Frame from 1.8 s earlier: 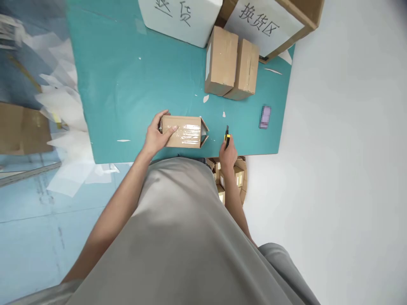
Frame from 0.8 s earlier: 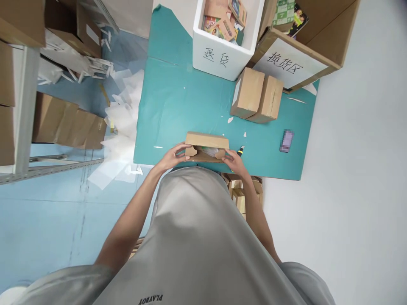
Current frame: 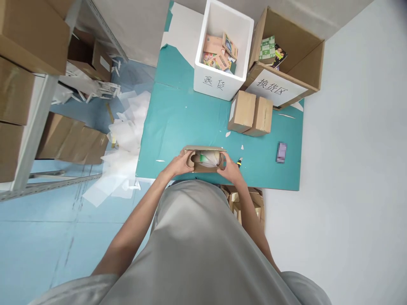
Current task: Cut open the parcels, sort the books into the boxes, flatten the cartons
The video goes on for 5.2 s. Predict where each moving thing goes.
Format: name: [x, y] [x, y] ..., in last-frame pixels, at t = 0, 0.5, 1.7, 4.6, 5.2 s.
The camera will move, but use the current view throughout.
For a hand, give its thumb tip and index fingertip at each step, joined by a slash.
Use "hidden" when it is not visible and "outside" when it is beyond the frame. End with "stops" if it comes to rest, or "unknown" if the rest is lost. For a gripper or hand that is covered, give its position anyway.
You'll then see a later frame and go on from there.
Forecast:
yellow and green children's book: [207, 158] [207, 158] [207, 153] [258, 125] hidden
left hand: [192, 168]/[196, 152] [186, 169]/[189, 151] [209, 158]/[211, 158] unknown
right hand: [219, 169]/[220, 153] [223, 170]/[223, 153] [220, 163]/[220, 149] [248, 113]/[237, 114] [289, 105]/[277, 75]

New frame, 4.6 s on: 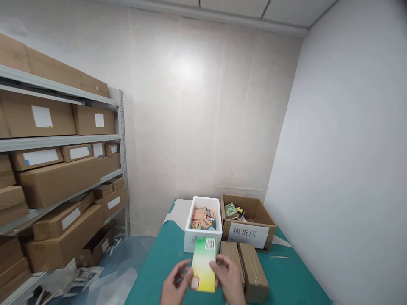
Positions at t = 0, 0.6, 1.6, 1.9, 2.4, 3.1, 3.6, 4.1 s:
yellow and green children's book: [203, 264] [208, 224] [204, 252] [200, 262] [198, 247] [215, 245] [227, 247] [222, 249]
right hand: [209, 261]/[209, 264] [206, 252]/[208, 240] [217, 255]/[215, 251] [207, 258]/[202, 256] [209, 267]/[209, 252] [219, 261]/[220, 248] [231, 264]/[231, 252] [227, 265]/[230, 251]

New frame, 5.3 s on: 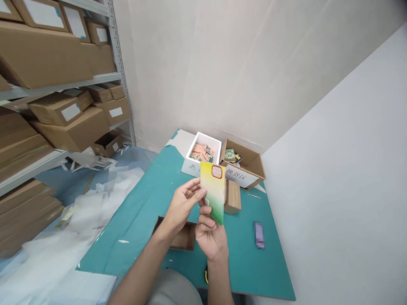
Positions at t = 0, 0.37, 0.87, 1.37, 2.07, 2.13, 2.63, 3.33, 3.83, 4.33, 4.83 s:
small cardboard carton with white labels: [177, 235] [177, 235] [177, 235] [177, 235] [177, 235] [176, 230] [182, 214] [183, 216] [183, 216] [184, 220] [185, 219]
yellow and green children's book: [212, 191] [201, 182] [190, 211] [190, 207] [214, 154] stops
left hand: [207, 191]/[208, 178] [195, 185]/[191, 176] unknown
right hand: [206, 207]/[207, 205] [217, 199]/[204, 211] [202, 216]/[196, 218] [204, 206]/[199, 206] [194, 251]/[195, 252] [190, 254]/[192, 253] [195, 237]/[194, 240] [190, 239]/[195, 240] [190, 241]/[193, 247] [193, 238]/[191, 249] [197, 236]/[190, 236]

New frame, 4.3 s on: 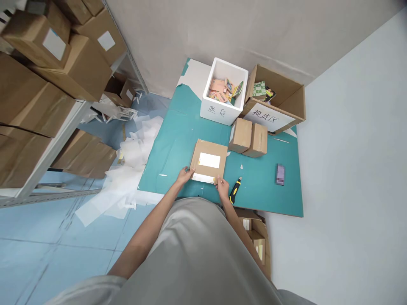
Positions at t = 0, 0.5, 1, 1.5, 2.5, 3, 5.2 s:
small cardboard carton with white labels: [208, 162] [209, 161] [211, 153] [215, 154] [244, 228] outside outside
right hand: [218, 175]/[217, 183] [221, 174]/[215, 173] [222, 169]/[221, 169] [227, 168]/[229, 170] [258, 233]/[258, 224] outside outside

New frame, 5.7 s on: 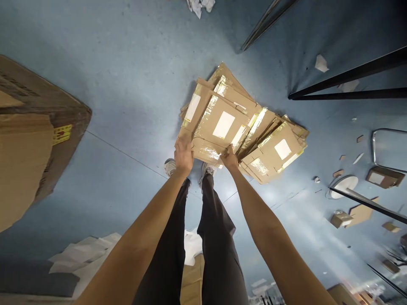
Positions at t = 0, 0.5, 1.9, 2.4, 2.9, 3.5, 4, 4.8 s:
left hand: [193, 152]/[193, 141] [203, 142]/[210, 137] outside outside unknown

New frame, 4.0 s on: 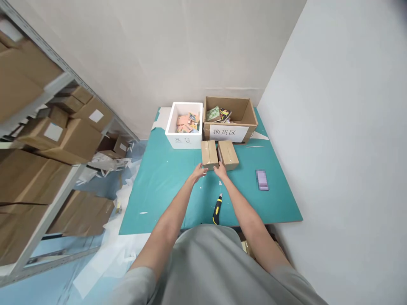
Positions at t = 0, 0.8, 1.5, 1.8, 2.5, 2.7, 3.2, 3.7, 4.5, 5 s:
yellow and black utility knife: [218, 209] [218, 209] [218, 209] [218, 209] [218, 209] [218, 209] [218, 209] [218, 209] [218, 197] [213, 203]
taped cardboard parcel with white labels: [209, 154] [200, 186] [188, 193] [187, 191] [196, 197] [192, 196] [192, 197] [198, 195] stops
left hand: [210, 168]/[204, 161] [197, 212]/[190, 204] [192, 212]/[184, 204] [181, 202]/[164, 197] [184, 214]/[181, 211] [181, 210]/[178, 207] [181, 210]/[178, 208] [182, 205]/[179, 203] [178, 202]/[179, 203] [179, 210]/[180, 205]
right hand: [211, 165]/[213, 159] [218, 178]/[218, 168] [207, 208]/[204, 197] [202, 213]/[200, 200] [211, 200]/[209, 197] [208, 201]/[208, 197] [211, 205]/[214, 196] [212, 191]/[212, 187] [220, 205]/[219, 198] [213, 198]/[211, 194]

